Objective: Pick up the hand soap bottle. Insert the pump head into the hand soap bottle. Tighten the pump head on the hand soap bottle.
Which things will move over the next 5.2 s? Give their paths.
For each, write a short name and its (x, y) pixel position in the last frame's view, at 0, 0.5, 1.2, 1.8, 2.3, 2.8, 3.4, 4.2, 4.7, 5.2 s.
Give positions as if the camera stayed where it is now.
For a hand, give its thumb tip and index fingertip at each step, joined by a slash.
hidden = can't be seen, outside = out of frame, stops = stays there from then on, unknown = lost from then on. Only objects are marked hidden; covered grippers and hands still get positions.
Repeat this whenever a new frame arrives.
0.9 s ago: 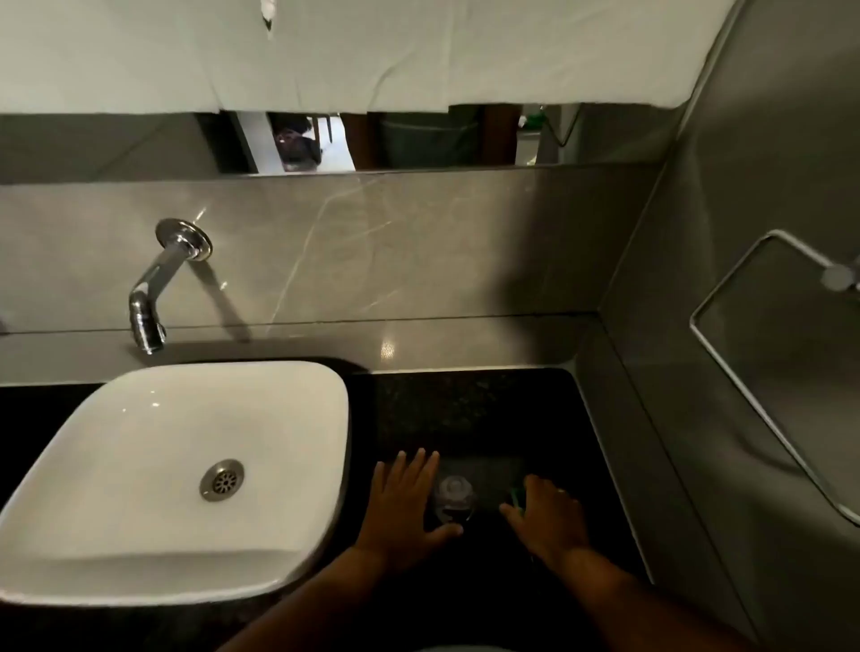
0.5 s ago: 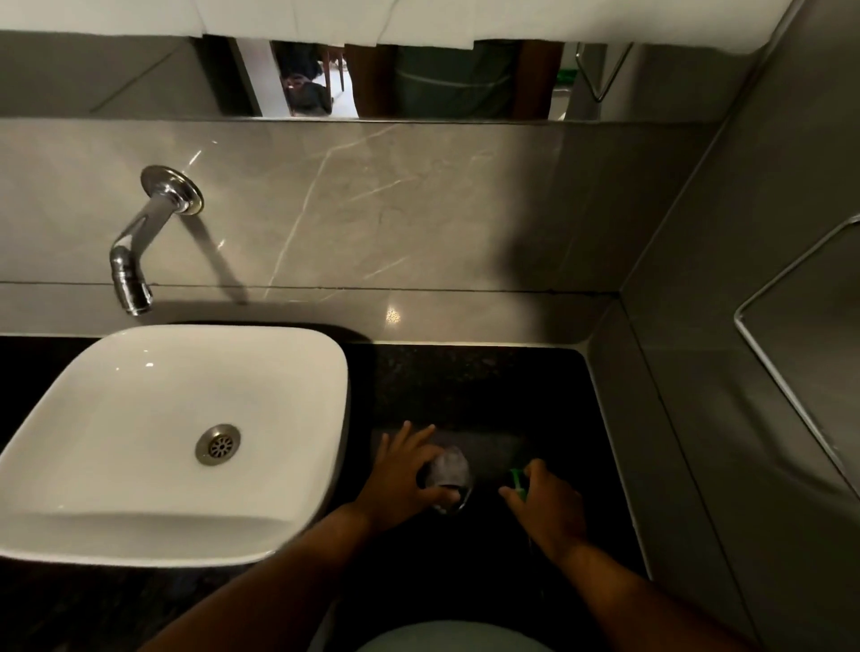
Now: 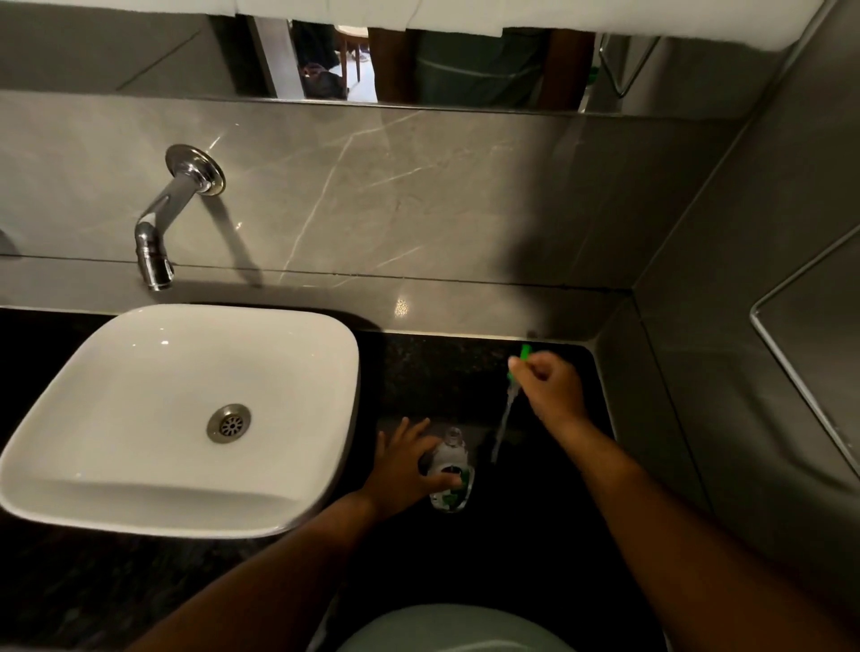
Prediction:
green pump head with tube: (519, 368) (477, 371) (458, 425) (455, 429) (453, 421) (452, 425) (471, 422) (473, 425) (471, 429) (464, 429)
right hand: (511, 363)/(519, 379) (469, 372)/(475, 376) (453, 442)/(472, 400) (440, 448)/(474, 399) (451, 442)/(466, 398) (442, 448)/(462, 398) (443, 439)/(478, 405) (448, 445)/(483, 401) (452, 448)/(481, 395) (458, 444)/(481, 397)

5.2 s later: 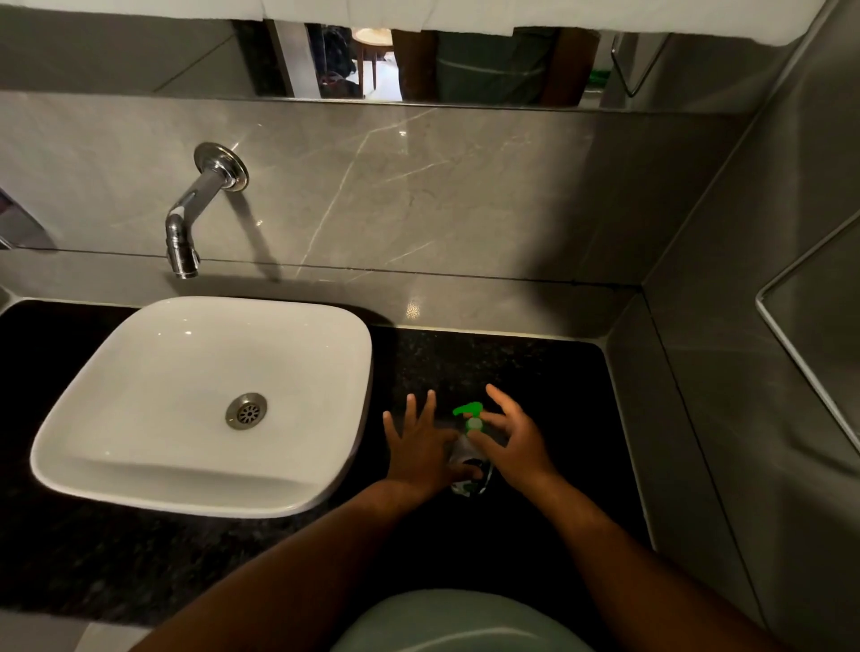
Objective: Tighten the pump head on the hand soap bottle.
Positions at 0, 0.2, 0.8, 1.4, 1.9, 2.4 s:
green pump head with tube: (473, 418) (480, 420) (478, 413) (466, 429) (466, 437) (469, 442)
right hand: (466, 433)/(490, 388) (457, 435)/(483, 394) (466, 430)/(469, 418) (471, 442)/(483, 398) (470, 437)/(455, 427) (478, 436)/(462, 445)

